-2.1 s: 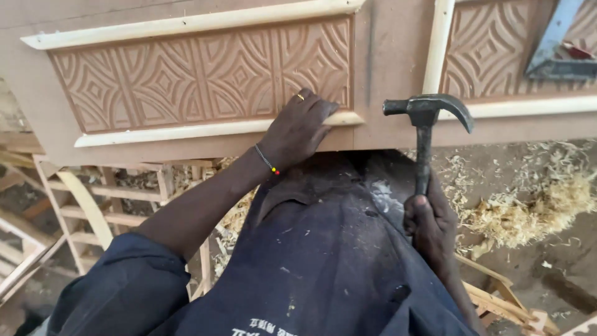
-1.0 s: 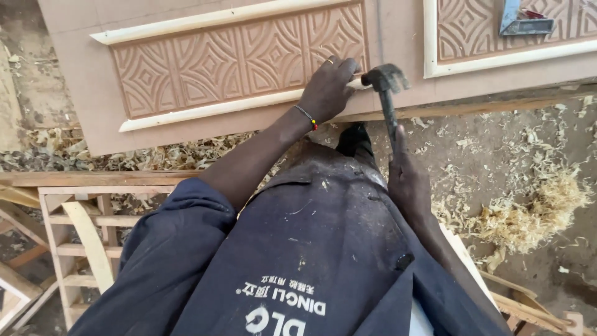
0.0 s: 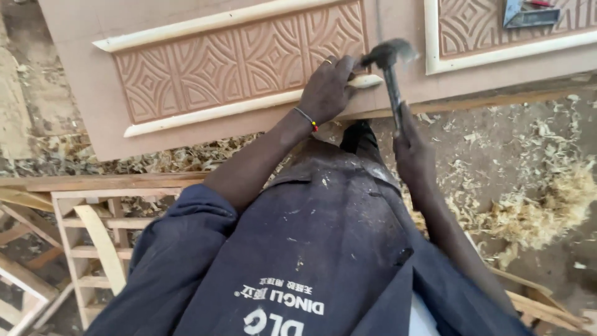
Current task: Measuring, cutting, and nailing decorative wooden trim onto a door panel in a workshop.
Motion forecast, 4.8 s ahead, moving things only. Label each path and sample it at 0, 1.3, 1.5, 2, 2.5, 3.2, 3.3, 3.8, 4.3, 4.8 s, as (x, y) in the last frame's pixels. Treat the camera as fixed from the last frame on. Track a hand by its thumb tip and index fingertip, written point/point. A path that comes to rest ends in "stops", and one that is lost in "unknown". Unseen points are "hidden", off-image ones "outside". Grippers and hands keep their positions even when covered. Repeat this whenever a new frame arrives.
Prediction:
claw hammer: (391, 84) (409, 68) (409, 68) (409, 68) (408, 70) (331, 94) (325, 99) (320, 106) (347, 86) (352, 59)
left hand: (357, 87)/(353, 70) (368, 87)/(364, 81) (379, 97)/(380, 97) (338, 118)/(337, 123) (274, 92)/(268, 98) (274, 94)/(272, 99) (273, 95)/(272, 102) (276, 96)/(272, 102) (270, 107)/(266, 90) (271, 110)/(264, 98)
right hand: (402, 131)/(409, 100) outside (419, 53)/(416, 44) (334, 126)/(337, 121) (408, 110)/(414, 114) (351, 148)/(353, 108) (350, 153)/(348, 115) (349, 155)/(341, 126) (366, 135)/(367, 98) (378, 97)/(374, 67)

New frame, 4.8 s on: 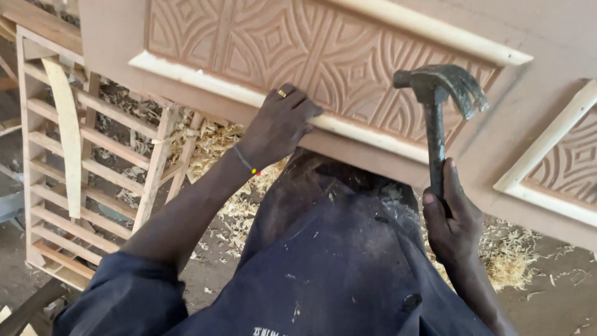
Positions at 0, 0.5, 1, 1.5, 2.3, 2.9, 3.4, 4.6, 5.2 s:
claw hammer: (435, 133) (430, 130) (405, 156) (381, 156) (381, 138) (422, 129) (422, 129) (422, 129) (424, 112)
small steel nail: hidden hidden hidden hidden hidden hidden hidden (370, 190) (125, 71)
left hand: (318, 127)/(318, 112) (320, 125)/(313, 116) (317, 124)/(309, 115) (315, 121)/(306, 116) (309, 116)/(315, 95) (312, 122)/(312, 96) (314, 127)/(314, 108) (352, 195)/(369, 185) (127, 75)/(132, 73)
right hand: (432, 193)/(452, 162) (429, 190)/(447, 160) (400, 227)/(421, 210) (372, 226)/(397, 202) (380, 195)/(395, 155) outside outside (364, 186)/(375, 174) (435, 173)/(451, 181)

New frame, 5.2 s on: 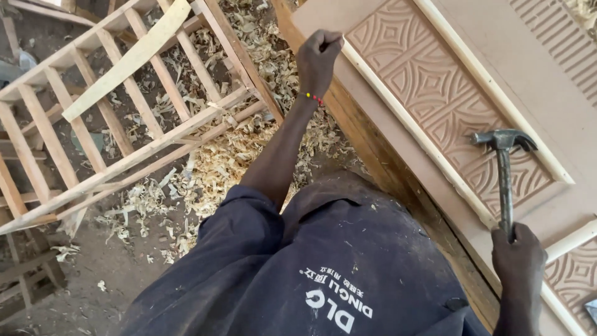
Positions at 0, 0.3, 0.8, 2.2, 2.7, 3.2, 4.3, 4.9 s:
claw hammer: (505, 182) (513, 153) (405, 74) (424, 63) (424, 67) (413, 73) (388, 45) (407, 44)
left hand: (343, 41)/(342, 42) (341, 33)/(341, 34) (338, 34)/(341, 33) (363, 54)/(330, 46) (359, 58)/(335, 51) (360, 61)/(336, 50) (360, 60)/(339, 48) (365, 61)/(333, 47)
right hand: (498, 227)/(504, 241) (485, 207)/(488, 206) (408, 132)/(424, 97) (417, 113)/(435, 84) (424, 108)/(439, 84) (420, 112)/(432, 87) (419, 86)/(412, 55) (424, 86)/(423, 52)

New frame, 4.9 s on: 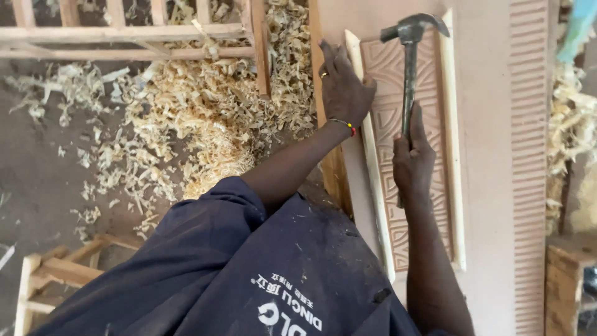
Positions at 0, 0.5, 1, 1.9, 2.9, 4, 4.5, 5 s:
claw hammer: (409, 84) (401, 120) (406, 116) (406, 116) (412, 108) (429, 194) (429, 304) (418, 292)
small steel nail: hidden hidden hidden (389, 208) (340, 47) hidden (383, 192) (382, 194)
left hand: (363, 81)/(339, 49) (347, 64)/(308, 32) (352, 68)/(328, 33) (397, 193)/(395, 196) (331, 44)/(323, 50) (341, 43)/(335, 56) (378, 175)/(376, 184) (385, 179)/(376, 184)
right hand: (398, 140)/(415, 107) (418, 236)/(428, 227) outside (404, 216)/(404, 213) (372, 171)/(405, 149) (380, 246)/(417, 232) (374, 318)/(415, 330) (368, 310)/(401, 324)

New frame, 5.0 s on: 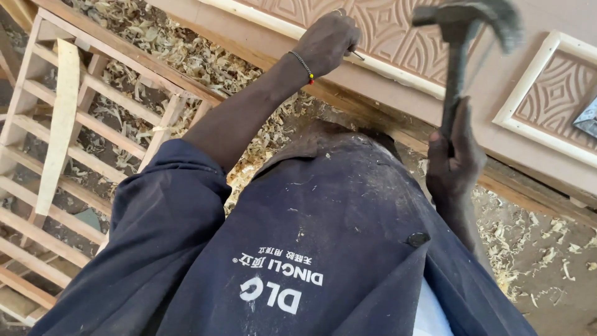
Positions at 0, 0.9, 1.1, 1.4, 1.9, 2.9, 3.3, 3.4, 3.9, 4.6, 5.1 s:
claw hammer: (455, 70) (507, 129) (496, 142) (556, 134) (512, 121) (591, 68) stops
small steel nail: (357, 55) (436, 84) (436, 88) (436, 88) hidden hidden hidden hidden hidden hidden hidden
left hand: (345, 43)/(343, 55) (421, 76)/(420, 80) (423, 78)/(423, 84) (421, 73)/(424, 85) (424, 69)/(431, 76) (566, 82)/(560, 67) outside outside outside outside outside
right hand: (438, 134)/(466, 106) (462, 172)/(504, 154) (456, 180)/(495, 164) (494, 179)/(546, 169) (474, 168)/(511, 150) outside outside outside outside outside outside

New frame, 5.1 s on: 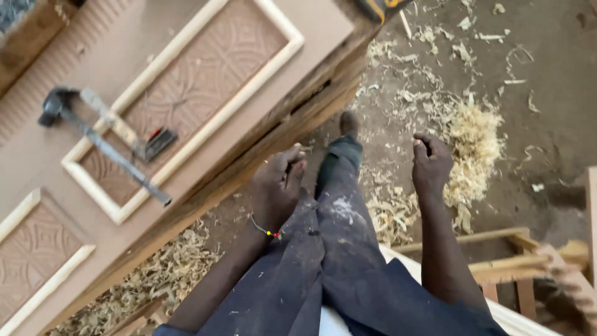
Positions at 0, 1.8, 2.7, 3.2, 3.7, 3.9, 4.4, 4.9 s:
long pale wooden strip: hidden outside outside (251, 319) outside outside outside outside
metal try square: (128, 133) (128, 133) (128, 133) (128, 133) (128, 133) (128, 122) (164, 82) hidden
left hand: (304, 163)/(299, 147) outside outside (260, 296)/(243, 335) (228, 332)/(231, 315) outside/(212, 334) outside outside
right hand: (419, 141)/(417, 135) outside (460, 64)/(467, 61) (375, 203)/(366, 184) (200, 264)/(178, 255) (134, 154)/(123, 152) (175, 112)/(176, 102) (22, 217)/(19, 217)

